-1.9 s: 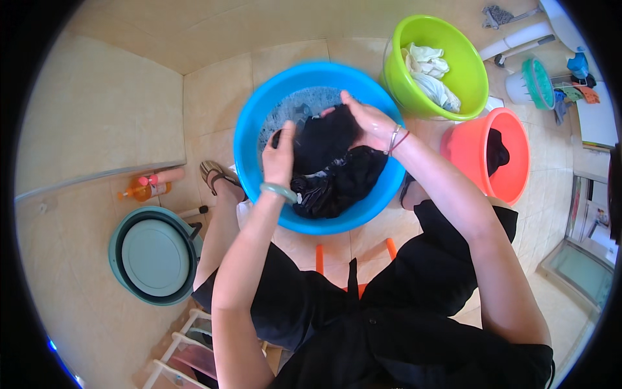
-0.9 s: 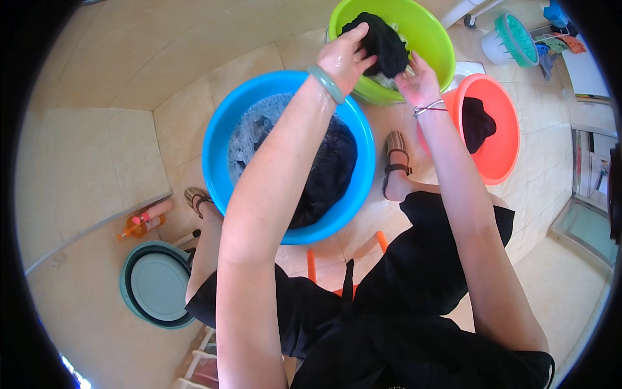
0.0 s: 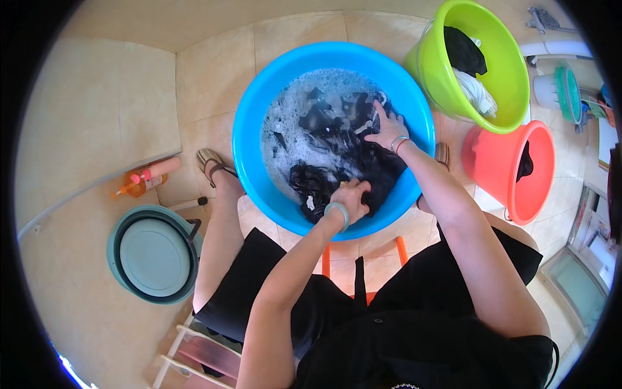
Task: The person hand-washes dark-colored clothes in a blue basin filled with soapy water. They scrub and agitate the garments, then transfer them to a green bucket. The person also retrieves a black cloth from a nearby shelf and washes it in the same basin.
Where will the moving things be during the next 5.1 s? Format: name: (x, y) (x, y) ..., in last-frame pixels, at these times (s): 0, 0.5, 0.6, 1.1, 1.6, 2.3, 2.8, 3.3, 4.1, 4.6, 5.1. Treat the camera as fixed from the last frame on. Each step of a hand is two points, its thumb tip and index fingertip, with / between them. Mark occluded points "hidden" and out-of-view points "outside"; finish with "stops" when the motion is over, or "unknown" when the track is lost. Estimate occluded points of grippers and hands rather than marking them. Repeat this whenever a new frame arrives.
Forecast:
black garment with silver and pink print: (364, 160) (343, 159) (325, 149) (322, 119) (312, 112) (302, 111) (301, 139) (310, 123) (316, 112) (314, 128) (316, 120)
left hand: (363, 205)/(365, 190) (320, 178)/(331, 156) (299, 162)/(313, 140) (268, 132)/(278, 138) (272, 131)/(268, 131) (316, 121)/(305, 114) (277, 117)/(302, 111) (290, 127)/(299, 132) (302, 109)/(305, 106) (292, 116)/(313, 123) (304, 119)/(317, 128)
right hand: (367, 137)/(375, 102) (371, 157)/(353, 125) (358, 157)/(345, 134) (410, 74)/(402, 71) (370, 79)/(386, 60) (330, 99)/(333, 95) (292, 193)/(287, 183) (295, 138)/(306, 141) (323, 105)/(328, 97) (283, 186)/(289, 175) (329, 110)/(334, 113)

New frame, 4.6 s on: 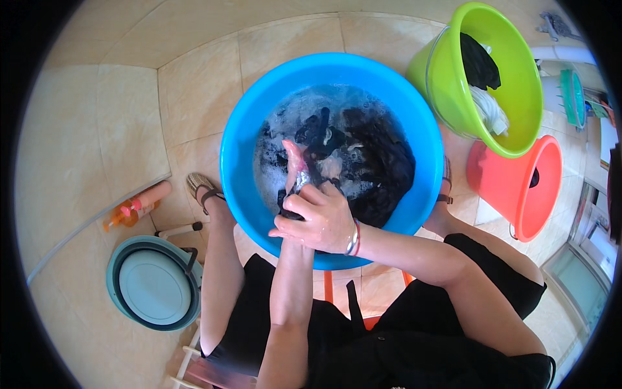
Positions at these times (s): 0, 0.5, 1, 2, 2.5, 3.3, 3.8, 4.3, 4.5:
black garment with silver and pink print: (311, 160) (313, 146) (313, 131) (313, 155) (326, 127) (302, 164) (302, 149) (313, 137) (316, 130)
left hand: (286, 144)/(310, 151) (300, 147)/(315, 157) (286, 133)/(294, 126) (317, 157)/(328, 174) (306, 149)/(296, 123) (270, 144)/(292, 126) (286, 153)/(298, 163) (281, 141)/(293, 132) (302, 131)/(303, 123)
right hand: (281, 231)/(286, 222) (327, 133)/(333, 136) (336, 125)/(338, 110) (333, 153)/(334, 159) (346, 100)/(352, 91) (307, 225)/(311, 214) (297, 178)/(305, 178) (336, 133)/(340, 116) (335, 119)/(341, 113)

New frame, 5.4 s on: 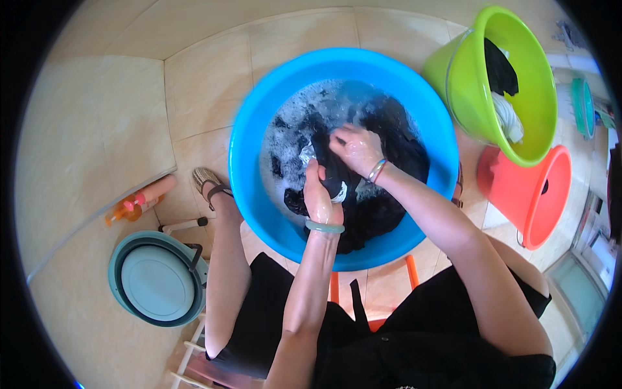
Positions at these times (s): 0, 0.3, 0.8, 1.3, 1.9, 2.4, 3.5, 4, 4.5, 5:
black garment with silver and pink print: (327, 163) (323, 129) (311, 142) (326, 150) (320, 136) (310, 162) (335, 130) (329, 124) (344, 201) (370, 196)
left hand: (304, 163)/(318, 166) (292, 138)/(299, 128) (305, 129)/(316, 120) (298, 165)/(310, 152) (292, 134)/(304, 125) (293, 139)/(313, 135) (340, 149)/(326, 121) (336, 139)/(314, 121) (325, 155)/(344, 152) (335, 187)/(367, 173)
right hand: (328, 139)/(334, 143) (350, 120)/(357, 106) (320, 172)/(323, 162) (296, 188)/(308, 189) (349, 129)/(354, 114) (295, 233)/(309, 223) (343, 135)/(336, 111) (340, 128)/(330, 110) (371, 246)/(364, 243) (406, 155)/(363, 147)

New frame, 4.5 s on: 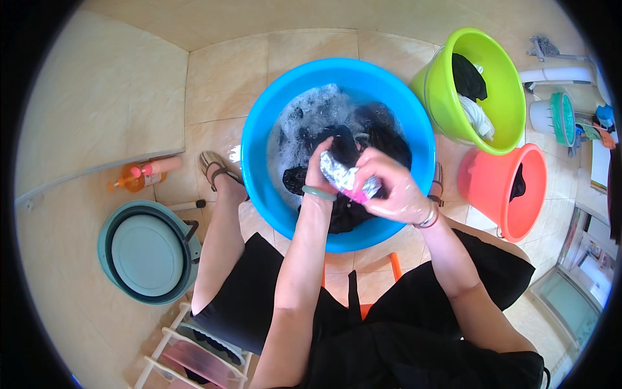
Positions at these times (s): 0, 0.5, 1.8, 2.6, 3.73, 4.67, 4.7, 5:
black garment with silver and pink print: (343, 167) (363, 168) (373, 192) (358, 204) (440, 102) (485, 96) stops
left hand: (328, 138)/(344, 137) (336, 158)/(363, 151) (397, 233)/(408, 234) (380, 239)/(383, 239) (447, 84)/(447, 79) (359, 111)/(359, 102) (343, 114)/(341, 105) (304, 139)/(281, 119)
right hand: (365, 197)/(360, 186) (394, 136)/(360, 132) (344, 160)/(344, 176) (330, 185)/(339, 200) (465, 120)/(458, 113) (479, 97)/(483, 88) (472, 96)/(479, 87) (348, 126)/(353, 99)

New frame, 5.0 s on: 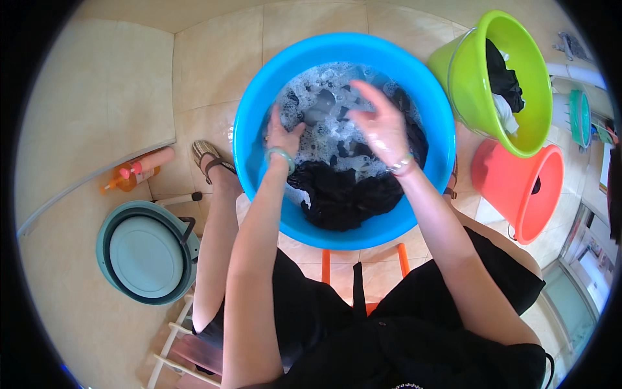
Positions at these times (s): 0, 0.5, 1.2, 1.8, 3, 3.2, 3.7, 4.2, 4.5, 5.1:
black garment with white ruffled trim: (316, 115) (314, 126) (331, 157) (317, 129) (323, 138) (310, 151) (298, 129) (308, 137) (315, 136) (317, 146)
left hand: (300, 125)/(273, 103) (299, 132)/(283, 121) (306, 138)/(333, 128) (282, 123)/(283, 116) (293, 138)/(306, 124) (296, 144)/(305, 137) (285, 143)/(272, 141) (276, 125)/(302, 115) (291, 144)/(306, 129) (295, 136)/(306, 132)
right hand: (351, 115)/(357, 83) (323, 112)/(325, 101) (282, 209)/(299, 198) (338, 91)/(343, 82) (297, 176)/(307, 169) (303, 143)/(309, 133) (319, 131)/(314, 106) (304, 193)/(307, 187) (290, 209)/(296, 197) (320, 113)/(326, 112)

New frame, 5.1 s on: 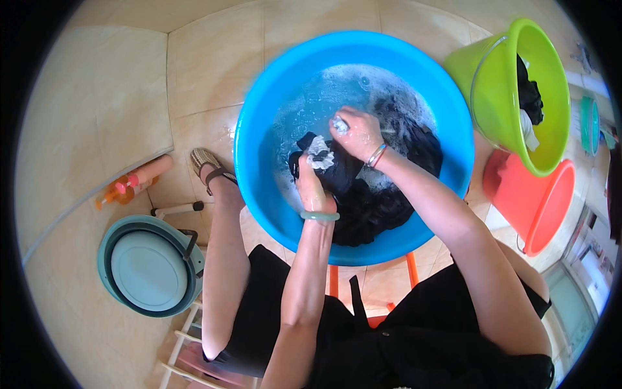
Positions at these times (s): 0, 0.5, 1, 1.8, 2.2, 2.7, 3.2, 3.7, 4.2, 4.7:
black garment with white ruffled trim: (327, 160) (318, 142) (330, 154) (323, 145) (318, 132) (331, 158) (345, 179) (358, 180) (324, 134) (322, 139)
left hand: (301, 147)/(313, 142) (288, 143)/(294, 141) (296, 155)/(312, 137) (284, 150)/(291, 140) (290, 140)/(299, 139) (303, 163)/(321, 145) (318, 166)/(337, 155) (318, 173)/(328, 164) (288, 155)/(278, 146) (302, 135)/(300, 127)
right hand: (329, 121)/(336, 120) (336, 121)/(333, 105) (310, 251)/(314, 232) (335, 103)/(345, 102) (337, 113)/(337, 97) (306, 240)/(314, 228) (355, 134)/(359, 135) (371, 178)/(357, 154) (377, 137)/(353, 114) (330, 124)/(336, 111)

